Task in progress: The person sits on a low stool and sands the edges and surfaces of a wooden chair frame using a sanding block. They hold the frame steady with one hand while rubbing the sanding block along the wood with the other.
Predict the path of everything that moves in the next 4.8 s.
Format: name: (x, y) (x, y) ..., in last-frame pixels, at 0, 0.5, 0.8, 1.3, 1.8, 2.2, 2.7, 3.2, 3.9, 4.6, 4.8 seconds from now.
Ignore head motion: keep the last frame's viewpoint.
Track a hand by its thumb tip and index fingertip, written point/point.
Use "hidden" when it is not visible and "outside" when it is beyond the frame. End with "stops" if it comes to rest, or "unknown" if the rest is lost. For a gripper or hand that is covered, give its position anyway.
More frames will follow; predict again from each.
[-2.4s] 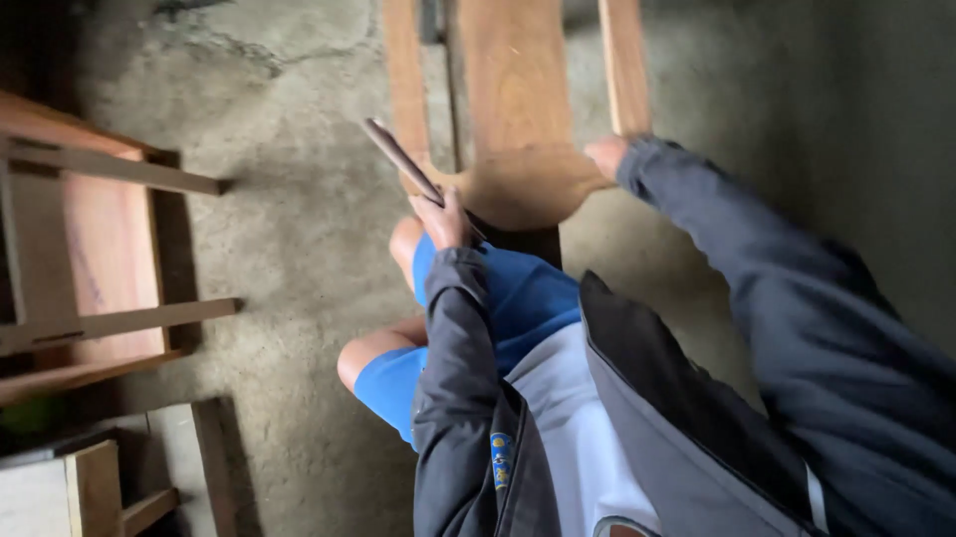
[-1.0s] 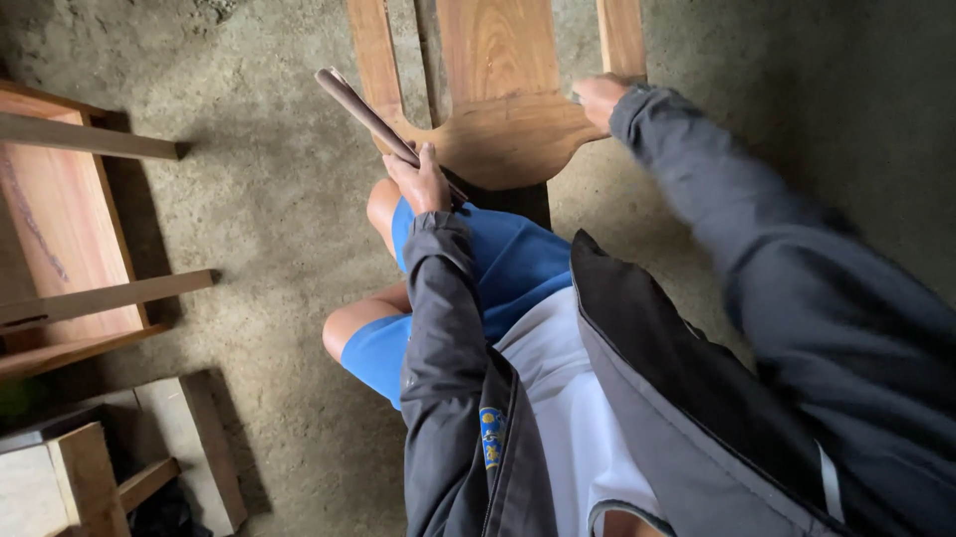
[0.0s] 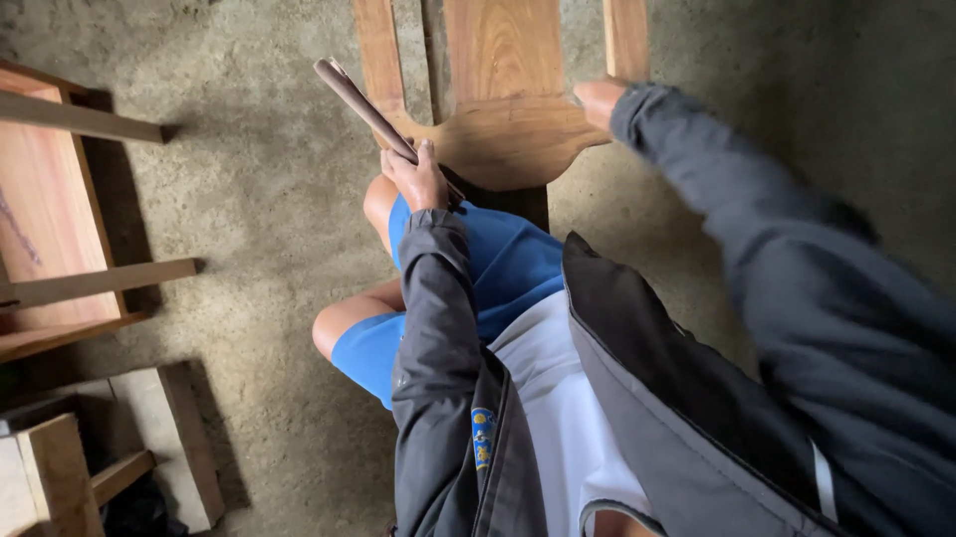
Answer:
brown rolled sandpaper stick: (387, 130) (382, 132) (366, 132) (358, 132) (352, 139) (352, 142) (356, 141) (361, 147) (358, 149) (355, 144) (346, 145)
grey-green sanding block: (577, 98) (562, 79) (453, 103) (411, 110) hidden hidden hidden (411, 123) (424, 110) (419, 123) (423, 127)
left hand: (422, 144)/(414, 140) (420, 146)/(409, 144) (412, 148)/(401, 146) (402, 138)/(399, 150) (395, 142)/(388, 151) (395, 144)/(389, 153) (396, 146)/(391, 154) (400, 149)/(397, 159) (399, 159)/(396, 162) (393, 154)/(390, 156) (389, 154)/(388, 157)
right hand: (604, 121)/(614, 112) (564, 86)/(551, 68) (435, 131)/(437, 132) (413, 129)/(421, 129) (414, 128)/(424, 131) (427, 128)/(434, 130) (430, 134)/(436, 133) (425, 128)/(424, 133) (427, 96)/(423, 102) (420, 117)/(418, 119) (430, 116)/(435, 123)

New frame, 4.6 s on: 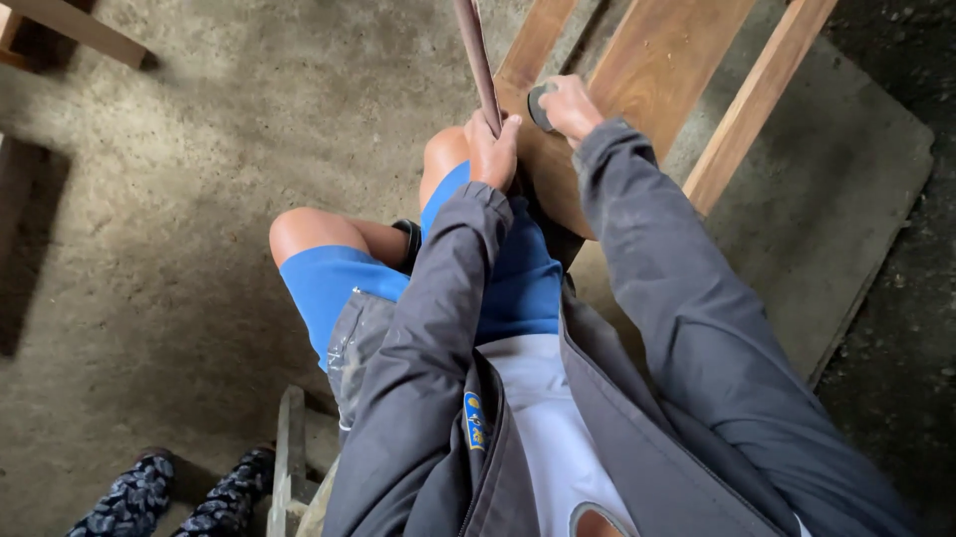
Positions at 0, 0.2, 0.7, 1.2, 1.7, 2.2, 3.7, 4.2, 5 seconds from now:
right hand: (544, 103)/(543, 103) (552, 109)/(549, 118) (536, 100)/(535, 92) (536, 103)/(535, 100) (536, 90)/(532, 80) (532, 103)/(528, 106) (534, 108)/(535, 111) (543, 119)/(542, 118) (532, 124)/(537, 132)

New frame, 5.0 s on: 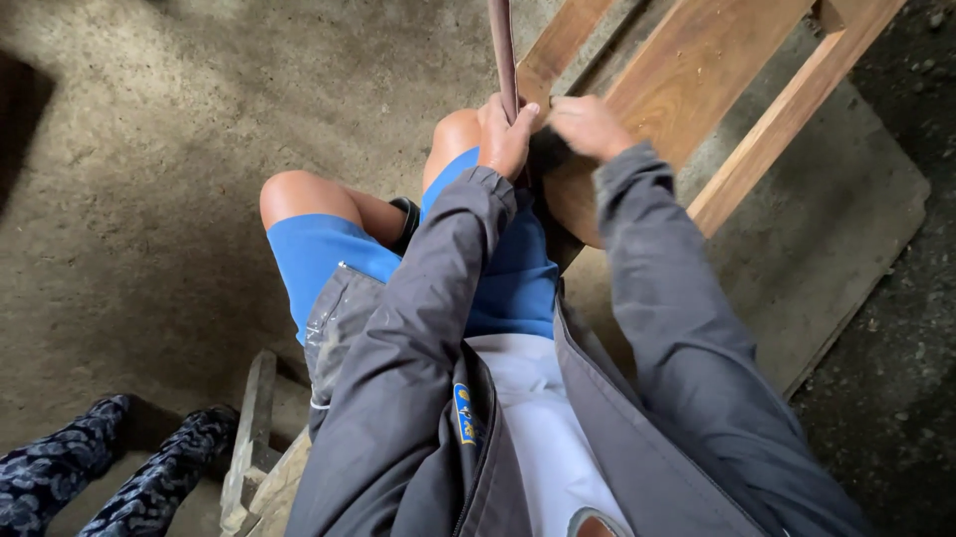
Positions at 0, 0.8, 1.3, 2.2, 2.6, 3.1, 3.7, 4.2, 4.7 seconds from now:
brown rolled sandpaper stick: (505, 67) (503, 69) (502, 68) (496, 60) (497, 64) (497, 60) (501, 69) (470, 81) (451, 92)
grey-green sanding block: hidden (554, 112) (553, 102) (550, 85) (548, 91) (548, 90) (559, 113) hidden hidden
left hand: (531, 107)/(521, 108) (530, 106)/(520, 109) (533, 107)/(518, 109) (531, 98)/(513, 100) (529, 102)/(512, 103) (526, 99)/(512, 101) (533, 100)/(512, 109) (505, 114)/(493, 112) (486, 121)/(474, 119)
right hand: (555, 115)/(560, 124) (568, 119)/(556, 107) (556, 119)/(555, 103) (554, 78)/(549, 78) (550, 79)/(547, 81) (546, 101)/(544, 101) (562, 110)/(557, 113) (542, 108)/(547, 110) (526, 99)/(526, 95)

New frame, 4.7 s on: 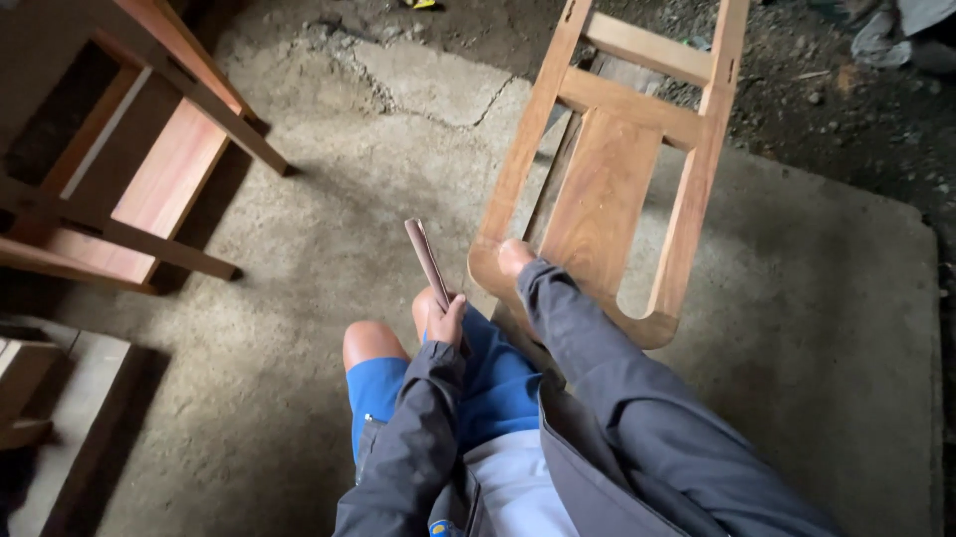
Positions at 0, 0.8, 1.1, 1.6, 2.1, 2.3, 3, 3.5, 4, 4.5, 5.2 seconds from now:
brown rolled sandpaper stick: (435, 280) (438, 251) (435, 246) (435, 241) (440, 240) (445, 245) (445, 238) (443, 241) stops
grey-green sanding block: hidden (504, 256) (504, 294) (528, 304) (525, 246) (529, 251) (504, 245) (503, 248) (514, 259) (486, 264) (543, 289)
left hand: (465, 291)/(458, 293) (464, 269)/(456, 275) (463, 262)/(457, 267) (455, 253)/(452, 256) (460, 252)/(456, 257) (470, 255)/(466, 263) (464, 256)/(460, 259) (463, 259)/(459, 261) (462, 260)/(456, 262) (459, 259)/(454, 261) (460, 252)/(454, 257)
right hand: (503, 264)/(503, 261) (503, 242)/(500, 244) (501, 258)/(502, 268) (521, 280)/(509, 268) (518, 262)/(507, 245) (516, 272)/(508, 264) (498, 241)/(510, 257) (514, 245)/(506, 252) (520, 255)/(517, 260) (492, 258)/(498, 255) (519, 243)/(507, 240)

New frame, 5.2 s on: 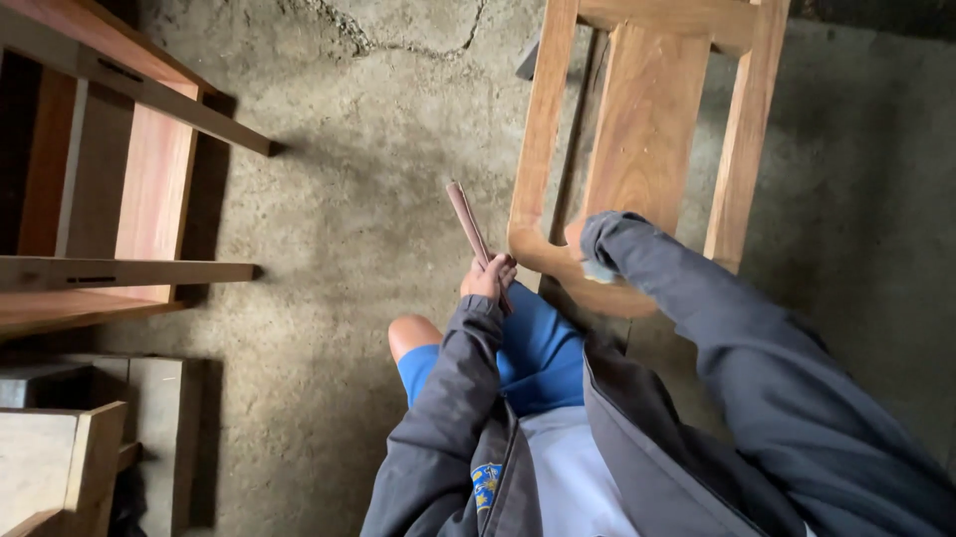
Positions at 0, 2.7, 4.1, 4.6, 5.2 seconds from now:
grey-green sanding block: (597, 268) (556, 234) hidden hidden (541, 229)
right hand: (563, 222)/(548, 219) (565, 232)/(556, 226) (548, 250)/(553, 251) (534, 236)/(533, 234) (546, 236)/(549, 239)

